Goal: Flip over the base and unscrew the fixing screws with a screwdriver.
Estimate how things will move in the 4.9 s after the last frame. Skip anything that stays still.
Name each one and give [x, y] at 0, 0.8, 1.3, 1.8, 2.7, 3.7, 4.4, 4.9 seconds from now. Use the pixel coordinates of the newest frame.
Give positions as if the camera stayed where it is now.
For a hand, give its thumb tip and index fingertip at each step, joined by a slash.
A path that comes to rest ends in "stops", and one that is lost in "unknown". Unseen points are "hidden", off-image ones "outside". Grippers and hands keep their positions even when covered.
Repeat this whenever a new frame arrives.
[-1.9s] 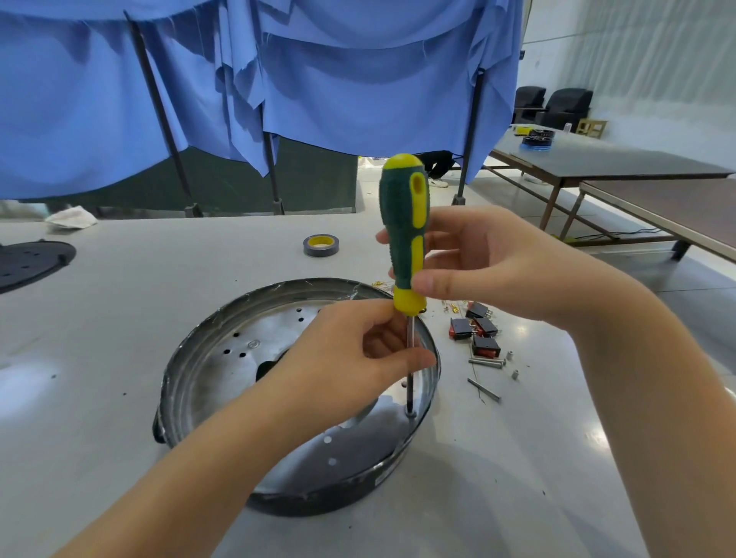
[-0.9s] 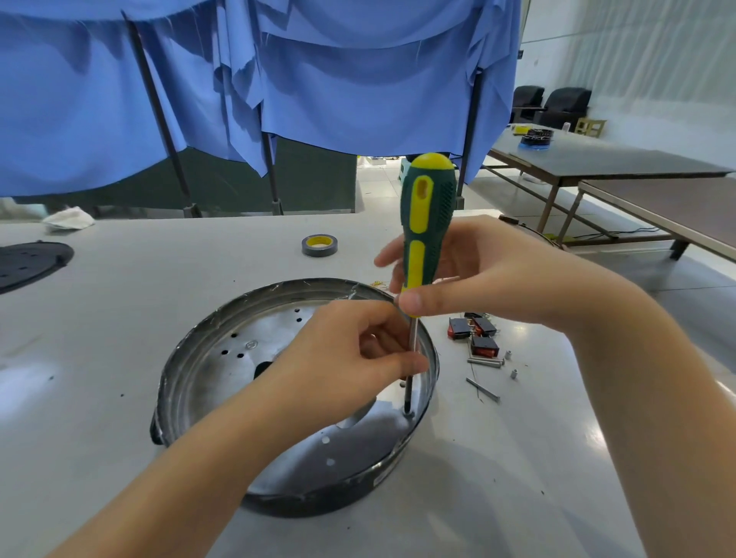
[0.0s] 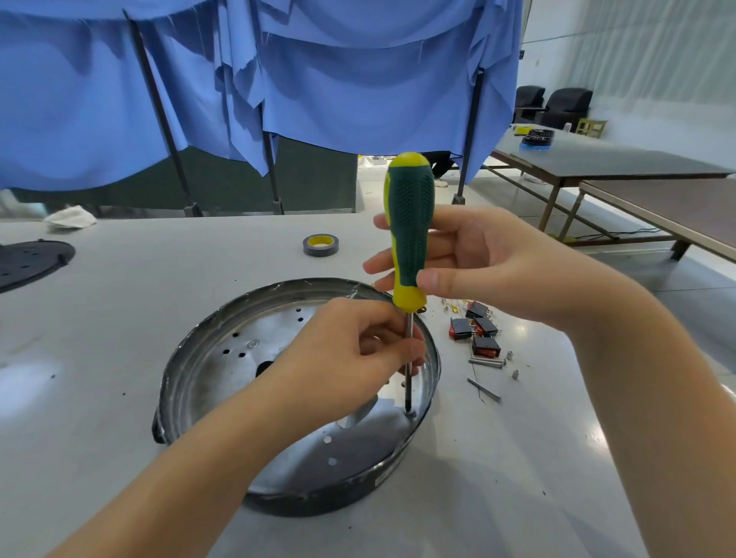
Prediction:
green and yellow screwdriver: [408, 270] [411, 256] [350, 243] [358, 246] [369, 251] [431, 259] [421, 271] [423, 274]
left hand: [414, 344]/[420, 346] [411, 313]/[428, 311] [356, 268]/[371, 280] [360, 272]/[374, 284] [372, 279]/[384, 287] [413, 372]/[433, 370] [366, 380]/[420, 388] [370, 381]/[423, 389]
right hand: [412, 285]/[378, 236] [401, 261]/[388, 213] [388, 356]/[399, 351] [388, 404]/[408, 390] [397, 346]/[405, 349] [402, 227]/[399, 227] [396, 252]/[385, 252] [402, 261]/[382, 256]

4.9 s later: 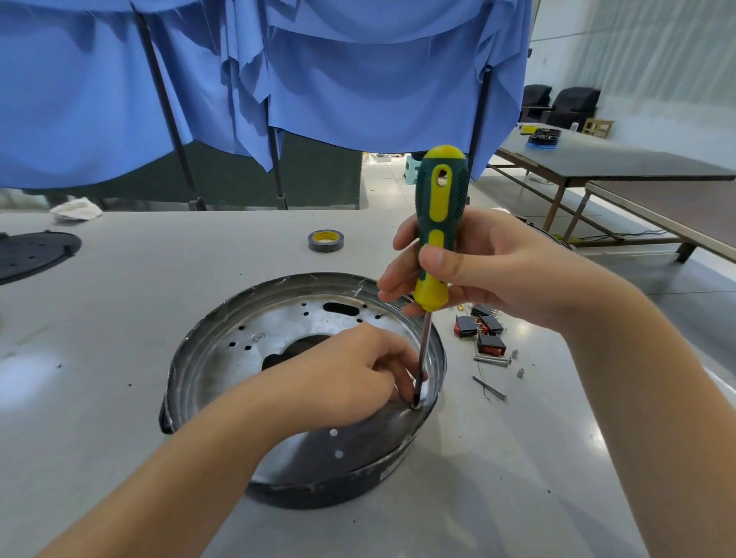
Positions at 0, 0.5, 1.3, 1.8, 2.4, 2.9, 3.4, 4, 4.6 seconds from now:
green and yellow screwdriver: [434, 269] [427, 270] [433, 263] [424, 263] [420, 266] [421, 266] [415, 266] [428, 269] [392, 249]
left hand: [376, 376]/[429, 386] [390, 374]/[436, 381] [431, 353]/[432, 347] [431, 342]/[432, 336] [427, 345]/[439, 333] [424, 345]/[434, 339] [426, 342]/[433, 340] [429, 346]/[439, 345] [415, 321]/[413, 321]
right hand: [412, 256]/[393, 251] [428, 277]/[397, 241] [418, 280]/[392, 222] [407, 282]/[381, 222] [419, 280]/[388, 223] [421, 264]/[396, 201] [422, 269]/[403, 182] [419, 258]/[399, 186] [420, 262]/[398, 193]

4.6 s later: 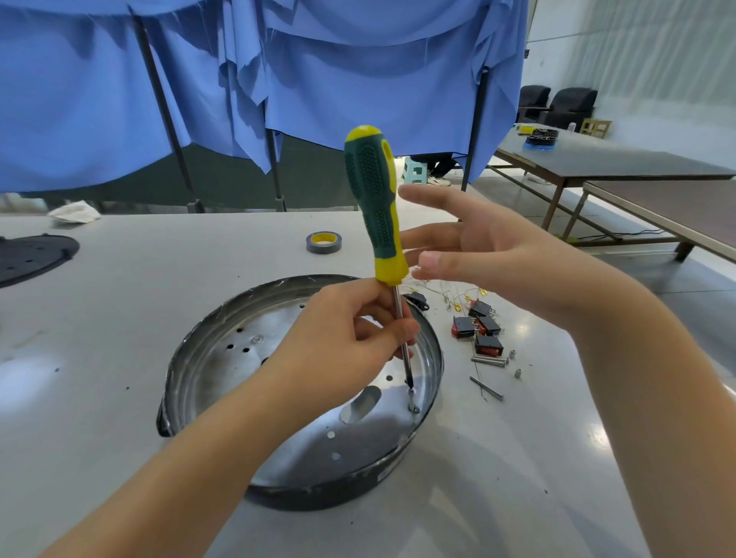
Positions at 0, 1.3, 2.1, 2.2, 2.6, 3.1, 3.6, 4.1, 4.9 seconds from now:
green and yellow screwdriver: [388, 251] [365, 231] [366, 236] [366, 236] [369, 237] [411, 258] [505, 200] [503, 207] [501, 208]
round metal plate: [300, 380] [300, 380] [300, 380] [300, 380] [300, 380] [300, 380] [301, 374] [303, 372] [300, 361]
long silver screw: [414, 408] [411, 400] [479, 364] [485, 361] [478, 374] stops
left hand: [411, 322]/[409, 323] [396, 298]/[401, 294] [385, 295]/[396, 291] [387, 295]/[396, 290] [388, 297]/[397, 293] [425, 329]/[430, 321] [450, 460]/[413, 376] [423, 433]/[394, 394] [396, 408]/[400, 359]
right hand: [416, 263]/[393, 195] [389, 390]/[414, 381] [500, 349]/[504, 355] [494, 355]/[499, 359] [470, 361]/[488, 360] [386, 246]/[370, 245] [484, 170]/[464, 173] [476, 177]/[463, 178] [471, 184]/[458, 181]

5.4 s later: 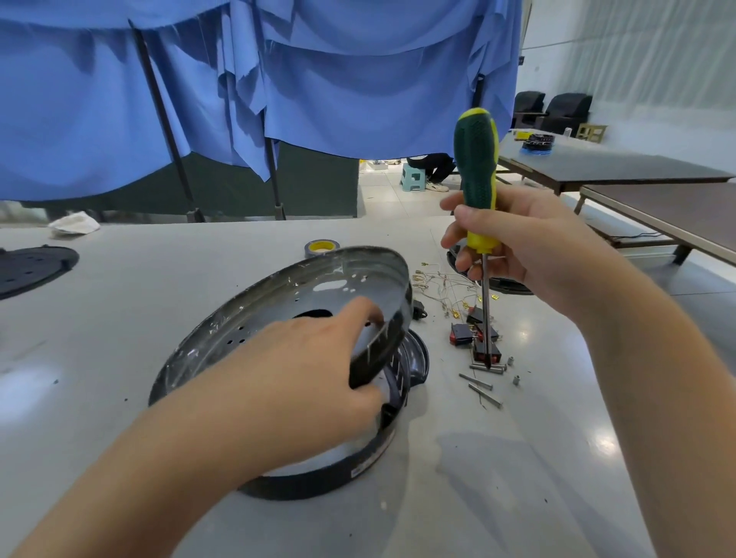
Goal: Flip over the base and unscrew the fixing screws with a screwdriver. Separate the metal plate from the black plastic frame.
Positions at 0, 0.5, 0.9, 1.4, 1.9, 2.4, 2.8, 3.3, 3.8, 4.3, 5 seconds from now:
green and yellow screwdriver: [482, 230] [448, 275] [416, 313] [412, 321] [419, 317] [418, 318] [418, 316] [455, 315] [498, 327] [475, 385] [475, 376]
round metal plate: [287, 336] [266, 262] [248, 261] [204, 280] [207, 299] [211, 303] [210, 310] stops
black plastic ring frame: [333, 454] [333, 454] [298, 397] [313, 400] [327, 408] [328, 410] [326, 411] [327, 407] [306, 383] [301, 379] [296, 375]
left hand: [383, 366]/[397, 313] [346, 304]/[361, 237] [313, 295]/[318, 250] [292, 286]/[277, 289] [287, 299]/[283, 302] [316, 309]/[296, 282] [469, 461]/[423, 424] [441, 448]/[410, 448] [418, 389]/[367, 416] [408, 374]/[355, 406] [400, 365]/[347, 399]
right hand: [451, 210]/[439, 208] [411, 269]/[412, 268] [374, 335]/[403, 322] [407, 354]/[407, 333] [419, 352]/[415, 335] [416, 353]/[416, 335] [395, 335]/[418, 331] [434, 301]/[445, 321] [442, 332]/[475, 338] [430, 409]/[436, 410] [452, 400]/[458, 399]

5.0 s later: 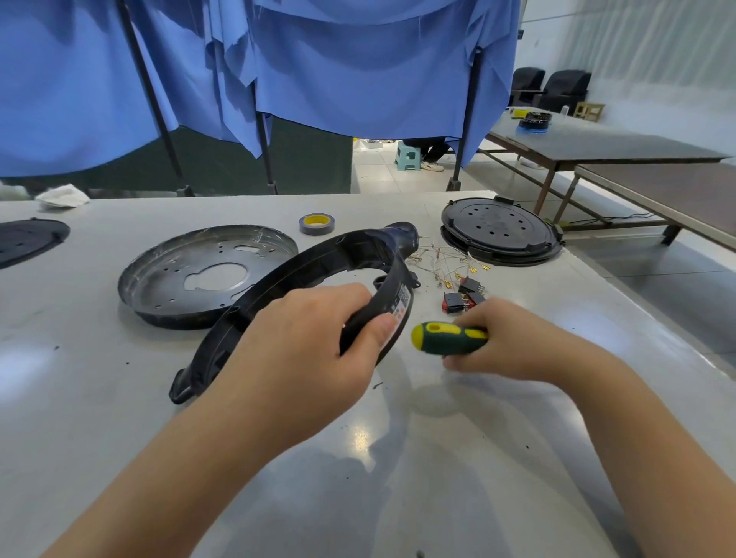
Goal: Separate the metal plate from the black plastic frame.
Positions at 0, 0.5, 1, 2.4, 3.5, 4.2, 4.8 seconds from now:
green and yellow screwdriver: [466, 338] [511, 317] [509, 329] [461, 322] [506, 285] [456, 307] [478, 299]
black plastic ring frame: [299, 311] [323, 355] [333, 361] [346, 359] [341, 317] [311, 249] [341, 263]
left hand: [395, 319]/[345, 350] [430, 377]/[390, 399] [423, 443]/[405, 436] [243, 327]/[249, 319] [245, 340]/[258, 339] [272, 342]/[269, 346] [255, 323]/[270, 324]
right hand: [443, 361]/[449, 360] [492, 339]/[500, 335] [484, 359]/[495, 345] [421, 339]/[444, 344] [462, 254]/[447, 240] [396, 300]/[393, 301] [425, 299]/[433, 311]

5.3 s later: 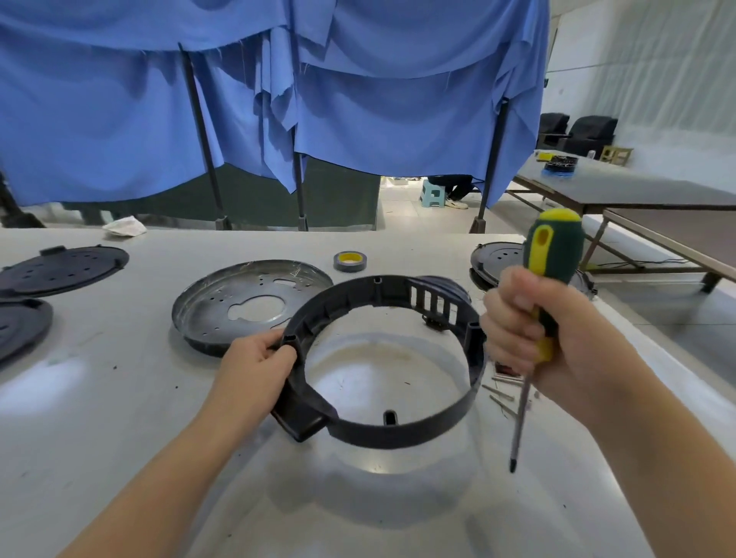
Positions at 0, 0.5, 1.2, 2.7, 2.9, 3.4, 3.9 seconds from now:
green and yellow screwdriver: [543, 334] [445, 275] [367, 268] [315, 289] [313, 288] [436, 247] [503, 302]
black plastic ring frame: [383, 360] [389, 383] [390, 390] [403, 403] [401, 402] [387, 392] [367, 391]
left hand: [291, 350]/[320, 341] [306, 357]/[336, 342] [306, 362]/[332, 345] [307, 368]/[335, 339] [309, 367]/[339, 340] [297, 361]/[324, 351] [277, 359]/[309, 337]
right hand: [502, 288]/[528, 313] [455, 230]/[441, 228] [356, 236]/[364, 225] [289, 283]/[293, 260] [285, 285]/[291, 262] [438, 205]/[436, 207] [508, 237]/[488, 261]

